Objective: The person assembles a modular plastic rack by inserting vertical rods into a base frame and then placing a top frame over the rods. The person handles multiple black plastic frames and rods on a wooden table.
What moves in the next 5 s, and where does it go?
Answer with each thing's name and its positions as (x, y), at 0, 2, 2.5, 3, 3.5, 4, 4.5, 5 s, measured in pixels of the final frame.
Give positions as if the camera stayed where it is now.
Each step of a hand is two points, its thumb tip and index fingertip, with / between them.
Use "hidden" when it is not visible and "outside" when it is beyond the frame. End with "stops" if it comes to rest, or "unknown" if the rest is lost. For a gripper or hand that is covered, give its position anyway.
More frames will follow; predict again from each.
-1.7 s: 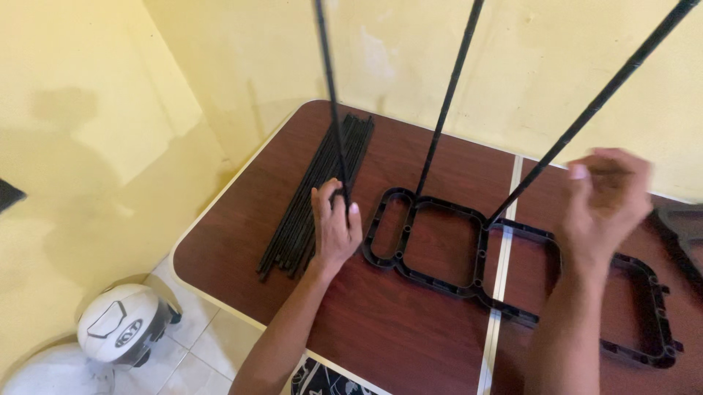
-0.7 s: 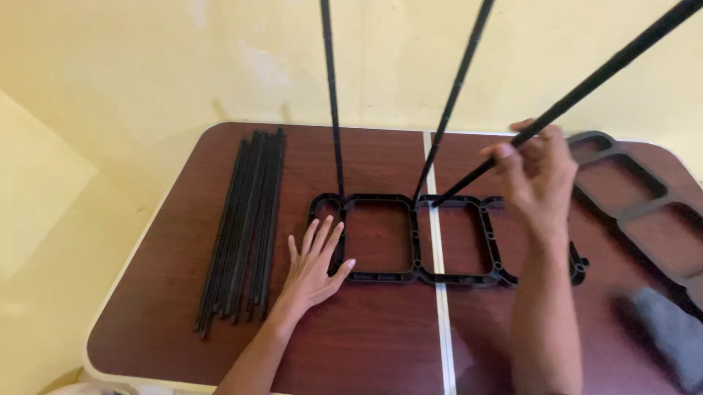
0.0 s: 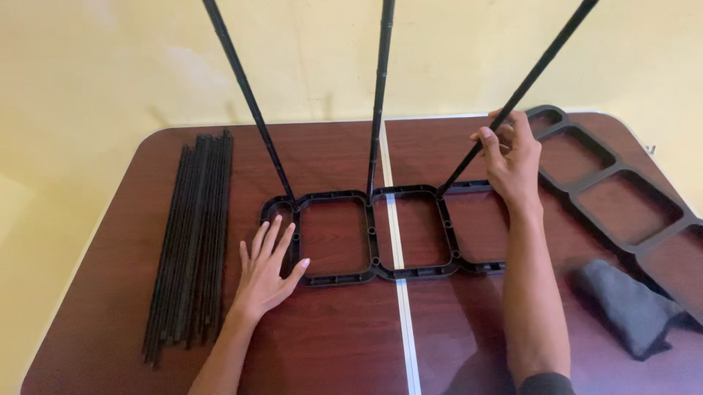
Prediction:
black plastic rod: (516, 99) (477, 98) stops
black plastic rod: hidden (193, 235) (178, 236) (167, 208) (202, 218) (522, 171) (620, 100) (599, 102)
black plastic rod: hidden hidden (185, 238) (184, 198) (220, 202) (312, 172) (436, 211) (423, 213)
left hand: (306, 262)/(291, 225) (214, 264)/(202, 269) (198, 258)/(192, 265) (216, 264)/(225, 271) (256, 278)/(269, 280) (328, 291)/(325, 290) (373, 257)/(360, 249) (365, 253)/(355, 244)
right hand: (486, 128)/(494, 117) (432, 157)/(441, 142) (458, 159)/(462, 151) (333, 247)/(332, 229) (289, 320)/(277, 302) (474, 201)/(480, 190) (541, 161)/(552, 153) (533, 164)/(545, 153)

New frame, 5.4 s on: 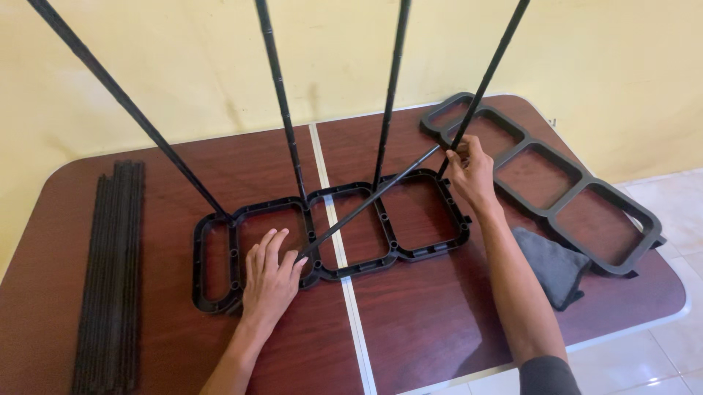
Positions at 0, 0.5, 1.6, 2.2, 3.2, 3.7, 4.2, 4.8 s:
black plastic rod: (355, 214) (357, 215) (392, 210) (523, 146) (531, 110) (487, 109) (254, 359) (254, 359)
left hand: (305, 262)/(294, 254) (306, 263)/(295, 254) (306, 263)/(298, 252) (329, 278)/(314, 249) (333, 285)/(321, 248) (335, 286)/(323, 248) (319, 275)/(303, 243) (142, 325)/(120, 326)
right hand: (451, 150)/(458, 138) (462, 141)/(479, 122) (411, 185)/(406, 180) (474, 161)/(477, 166) (484, 153)/(491, 156) (457, 165)/(465, 153) (459, 167)/(501, 139) (402, 212)/(411, 198)

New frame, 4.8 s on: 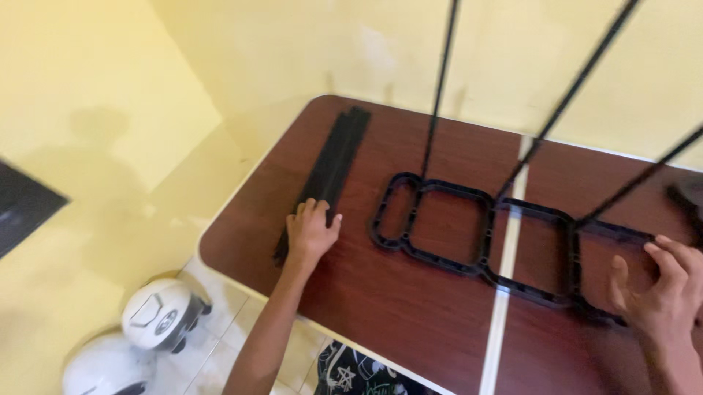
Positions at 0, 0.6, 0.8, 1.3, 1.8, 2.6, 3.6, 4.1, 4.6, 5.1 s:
black plastic rod: hidden (341, 174) (345, 173) (338, 142) (478, 143) outside outside outside outside outside
black plastic rod: hidden hidden (328, 175) (320, 154) (462, 144) (676, 145) (614, 120) (621, 128) (591, 120) (578, 117)
left hand: (338, 218)/(326, 209) (332, 223)/(326, 210) (331, 224)/(327, 213) (328, 226)/(324, 218) (416, 279)/(419, 265) (534, 241)/(537, 231) (530, 196)/(536, 181) (526, 203)/(533, 192) (515, 205)/(521, 192) (508, 205)/(510, 198)
right hand: (624, 260)/(655, 252) (589, 255)/(605, 243) (585, 252)/(599, 237) (570, 257)/(581, 241) (490, 284)/(502, 248) (635, 246)/(636, 245) (640, 236)/(661, 230) (613, 234)/(640, 225) (611, 234)/(635, 224) (605, 235)/(627, 221)

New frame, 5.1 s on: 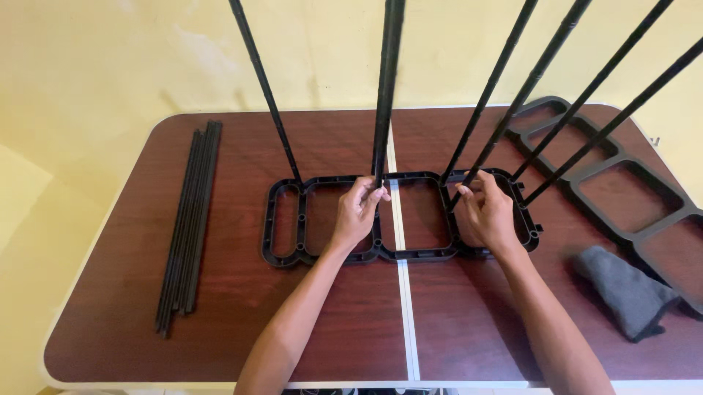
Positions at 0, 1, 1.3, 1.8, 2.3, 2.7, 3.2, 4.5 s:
black plastic rod: (516, 105) (443, 202) stops
black plastic rod: (386, 108) (372, 140) stops
black plastic rod: hidden hidden hidden (191, 226) (190, 223) (166, 182) (173, 179) (272, 133)
black plastic rod: hidden hidden hidden (193, 226) (187, 215) (164, 182) (188, 184) (199, 175)
left hand: (383, 189)/(383, 182) (282, 234)/(265, 222) (208, 274)/(189, 268) (204, 275)/(193, 263) (206, 285)/(195, 276) (214, 289)/(213, 274) (231, 282)/(219, 256) (229, 284)/(219, 267)
right hand: (461, 188)/(471, 172) (454, 206)/(474, 186) (440, 220)/(451, 202) (430, 225)/(429, 203) (424, 234)/(424, 213) (369, 245)/(367, 224) (228, 257)/(219, 250) (286, 197)/(288, 185)

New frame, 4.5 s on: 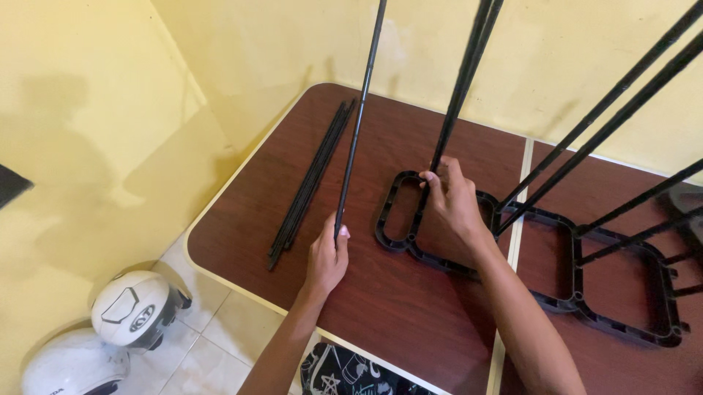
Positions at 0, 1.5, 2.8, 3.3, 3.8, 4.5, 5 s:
black plastic rod: (358, 123) outside outside outside outside hidden hidden
left hand: (344, 229)/(340, 210) (534, 302)/(545, 264) (570, 321)/(584, 282) (567, 322)/(583, 281) (568, 327)/(585, 284) (382, 230)/(370, 206) (301, 220)/(287, 205)
right hand: (430, 173)/(436, 162) (599, 287)/(602, 274) outside outside outside (583, 288)/(602, 270) (580, 272)/(596, 269)

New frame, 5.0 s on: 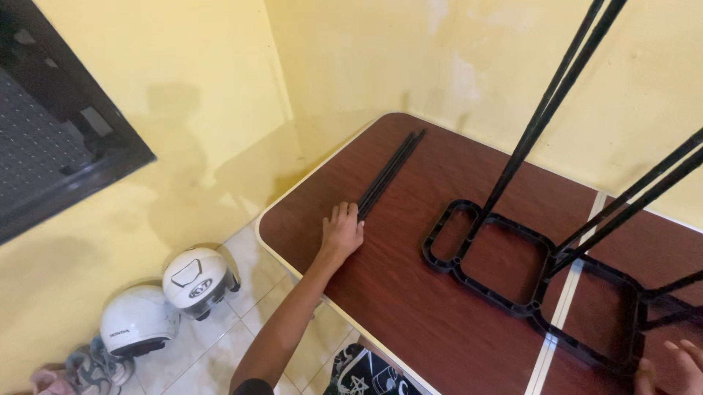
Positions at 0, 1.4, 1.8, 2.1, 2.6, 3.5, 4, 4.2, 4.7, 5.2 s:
black plastic rod: (381, 189) (416, 186) (597, 208) outside outside outside outside outside outside outside
black plastic rod: (373, 189) (409, 158) (564, 198) (654, 236) outside (635, 193) (616, 179) (618, 180) (679, 211) (665, 200)
left hand: (363, 225)/(354, 209) (409, 264)/(406, 250) (509, 328)/(509, 304) (553, 344)/(555, 320) (645, 337)/(654, 319) (596, 278)/(608, 262) (595, 274)/(605, 256) (596, 274)/(606, 254) (603, 284)/(615, 266) (595, 286)/(608, 266)
right hand: (650, 348)/(671, 348) (601, 347)/(612, 328) (504, 346)/(518, 303) (544, 361)/(557, 322) (692, 355)/outside outside outside outside outside outside

